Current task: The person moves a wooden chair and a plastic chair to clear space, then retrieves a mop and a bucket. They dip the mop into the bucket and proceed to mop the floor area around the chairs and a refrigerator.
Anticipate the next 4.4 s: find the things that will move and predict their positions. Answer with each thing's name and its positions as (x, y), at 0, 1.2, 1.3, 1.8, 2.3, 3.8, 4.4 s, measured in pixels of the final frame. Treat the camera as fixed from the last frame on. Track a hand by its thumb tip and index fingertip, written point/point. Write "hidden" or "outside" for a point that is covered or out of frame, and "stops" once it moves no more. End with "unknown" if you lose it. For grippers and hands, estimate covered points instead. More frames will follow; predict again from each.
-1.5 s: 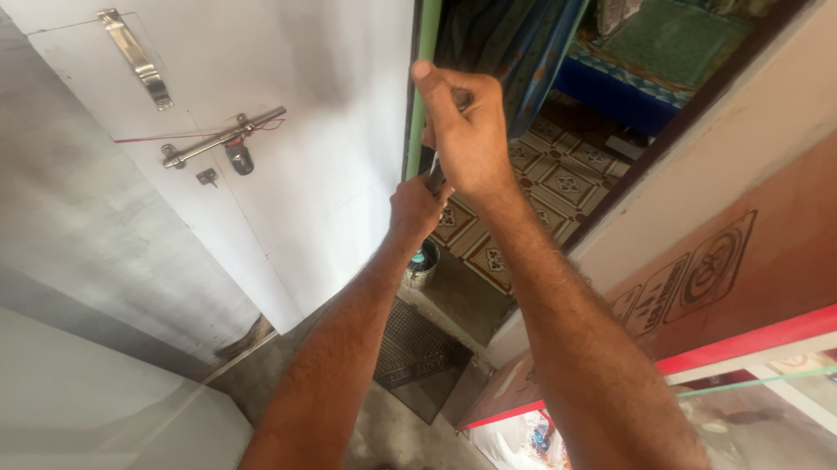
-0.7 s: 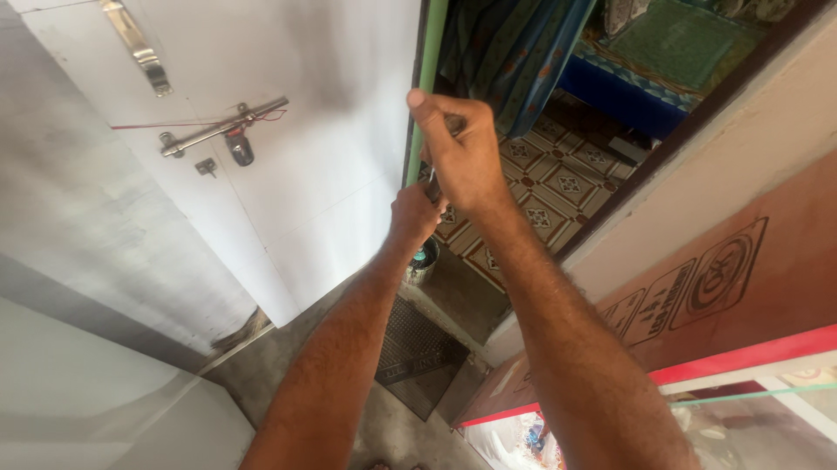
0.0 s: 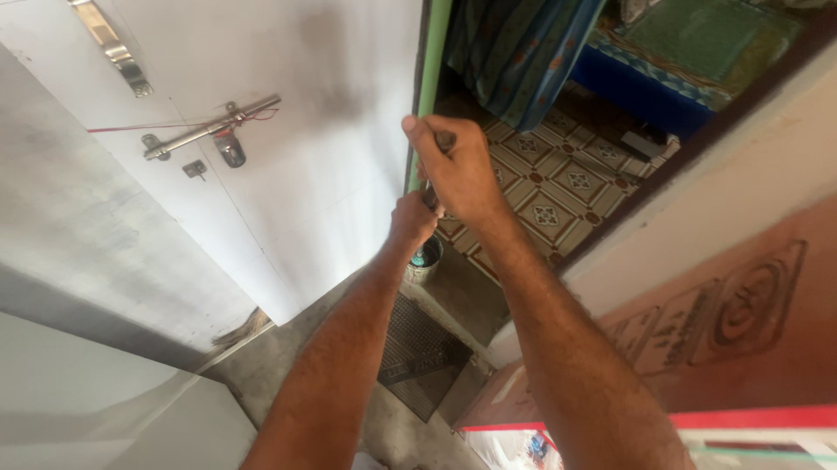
grey-handled string mop: (430, 198) (470, 199) (463, 200) (462, 196) (449, 233) (356, 370) outside
small green-rimmed bucket: (422, 258) (428, 220) (429, 225) (432, 232) (404, 270) (353, 410) (353, 410)
left hand: (441, 204)/(438, 210) (436, 231)/(410, 229) (431, 234)/(404, 235) (424, 248)/(410, 244) (393, 279)/(382, 285) (372, 377)/(337, 374) (361, 423)/(359, 434)
right hand: (409, 123)/(423, 163) (448, 188)/(444, 204) (449, 188)/(445, 204) (448, 190)/(442, 203) (430, 227)/(425, 239) (334, 352)/(332, 360) outside

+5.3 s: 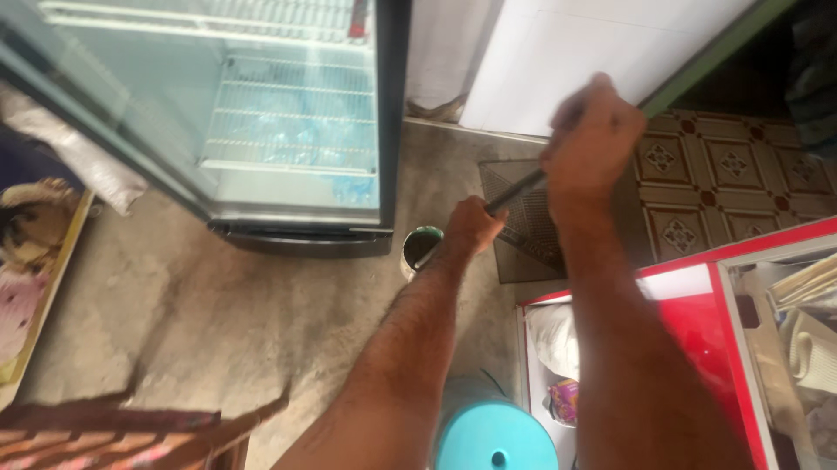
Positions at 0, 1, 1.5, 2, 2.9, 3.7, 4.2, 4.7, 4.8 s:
grey-handled string mop: (500, 202) (305, 317) (249, 343) (211, 352) outside (153, 363) (164, 361) (125, 391) (78, 420)
left hand: (507, 211)/(490, 219) (341, 290)/(336, 296) (289, 316)/(287, 311) (256, 319)/(244, 310) (46, 346)/(75, 308) (228, 334)/(234, 330) (219, 331)/(228, 334) (222, 347)/(221, 337) (211, 351)/(204, 344)
right hand: (607, 78)/(570, 123) (278, 267)/(287, 326) (189, 332)/(199, 377) (133, 320)/(158, 359) unknown

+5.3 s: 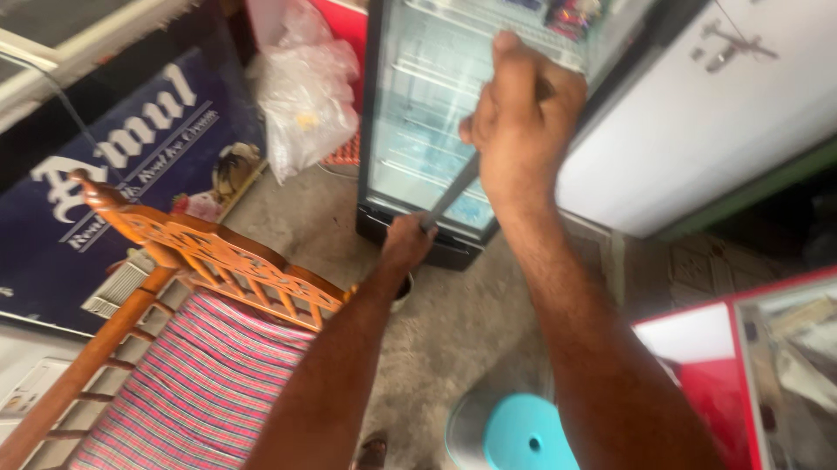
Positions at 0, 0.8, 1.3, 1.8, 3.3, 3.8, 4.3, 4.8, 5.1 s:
grey-handled string mop: (434, 214) (441, 234) (452, 252) (462, 234) (470, 227) (512, 233) (605, 217) (668, 162) (636, 164)
left hand: (436, 228)/(431, 222) (439, 244)/(435, 237) (447, 266)/(440, 262) (455, 251)/(447, 245) (461, 257)/(454, 252) (492, 259)/(486, 252) (575, 252)/(575, 243) (630, 195)/(631, 192) (617, 186)/(608, 187)
right hand: (511, 38)/(494, 115) (520, 67)/(502, 142) (520, 99)/(512, 168) (562, 59)/(545, 132) (601, 40)/(578, 95) (681, 32)/(651, 86) (812, 35)/(768, 75) outside/(805, 62) (717, 105)/(701, 128)

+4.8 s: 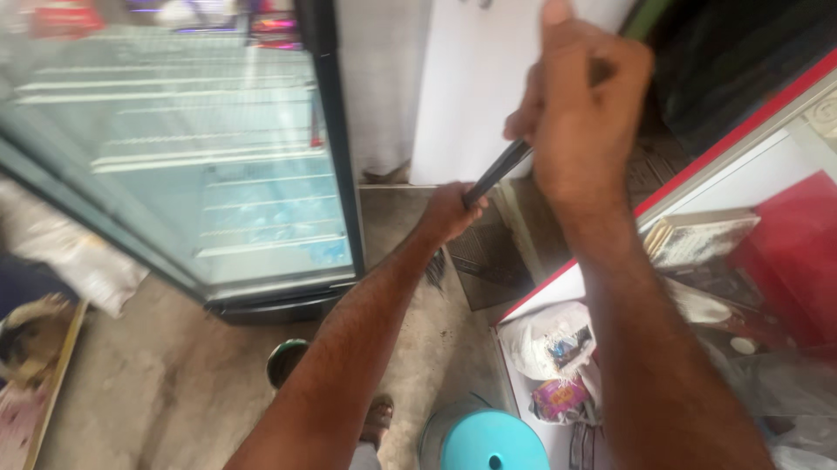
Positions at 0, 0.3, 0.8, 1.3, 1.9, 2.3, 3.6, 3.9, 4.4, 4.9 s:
grey-handled string mop: (476, 193) (470, 171) (452, 177) (463, 165) (510, 134) (551, 138) (449, 138) (422, 125) (373, 129) (423, 109)
left hand: (479, 207)/(480, 203) (474, 186)/(467, 188) (470, 192)/(464, 196) (467, 182)/(461, 190) (502, 148)/(503, 160) (560, 157)/(557, 164) (439, 150)/(433, 154) (408, 144)/(401, 148) (361, 143)/(354, 142) (425, 123)/(417, 131)
right hand: (558, 15)/(529, 74) (506, 96)/(502, 129) (478, 126)/(465, 148) (497, 104)/(496, 123) (562, 89)/(557, 110) (580, 109)/(573, 116) (512, 101)/(509, 108) (483, 85)/(480, 94) (408, 94)/(411, 110) (478, 48)/(470, 72)

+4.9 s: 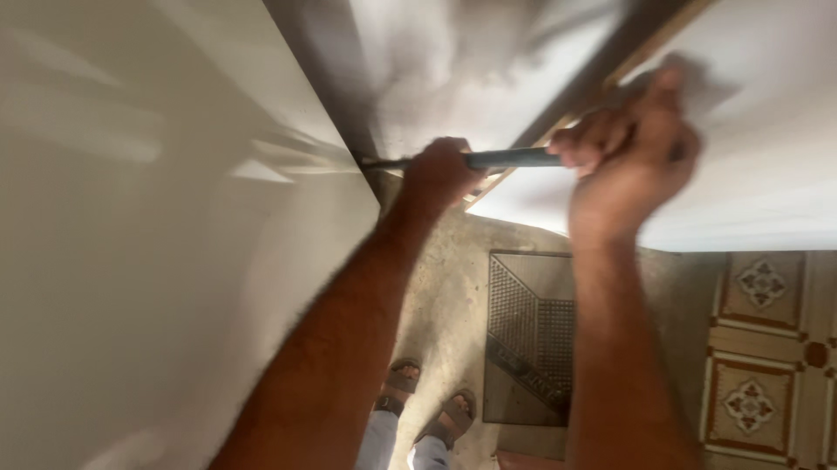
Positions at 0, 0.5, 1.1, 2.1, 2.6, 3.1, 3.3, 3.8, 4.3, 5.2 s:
grey-handled string mop: (471, 159) (592, 229) (593, 315) (532, 455) outside outside outside (441, 422) outside outside
left hand: (489, 165)/(470, 171) (598, 224)/(566, 241) (572, 303)/(550, 312) (541, 405)/(534, 388) outside outside outside/(559, 463) (466, 378)/(458, 369) outside outside
right hand: (673, 87)/(608, 144) outside outside/(780, 321) outside outside outside outside outside outside outside

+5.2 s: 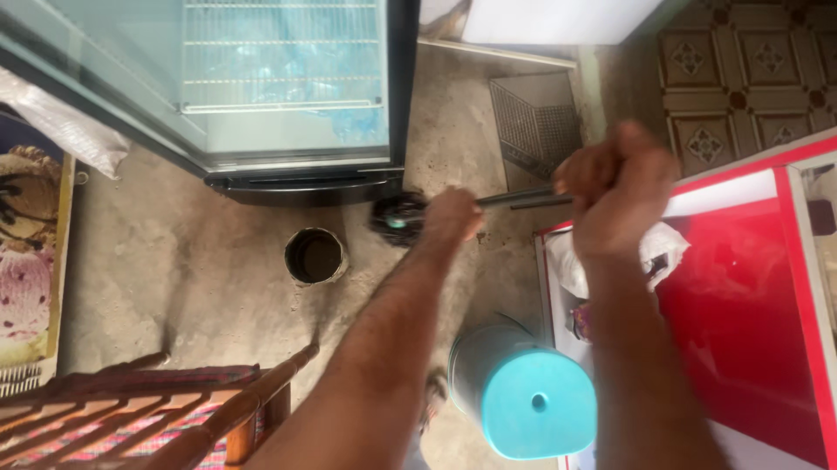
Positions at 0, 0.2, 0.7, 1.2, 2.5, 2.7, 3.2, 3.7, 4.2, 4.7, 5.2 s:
grey-handled string mop: (481, 204) (456, 215) (521, 278) (441, 289) (312, 276) (315, 267) (374, 234) (493, 174) (538, 78) (569, 73) (561, 114)
left hand: (475, 216)/(468, 216) (456, 212)/(451, 211) (520, 275)/(520, 277) (465, 282)/(449, 252) (373, 243)/(368, 242) (383, 238)/(376, 241) (403, 198)/(400, 212) (501, 173)/(497, 183) (531, 92)/(531, 100) (566, 110)/(555, 107) (555, 138)/(551, 143)
right hand: (646, 128)/(617, 185) (589, 154)/(575, 211) (585, 268)/(576, 311) (468, 299)/(467, 312) (295, 251)/(319, 257) (300, 236)/(317, 247) (388, 173)/(362, 205) (596, 69)/(568, 133) (659, 15)/(613, 56) outside/(673, 40) outside/(633, 49)

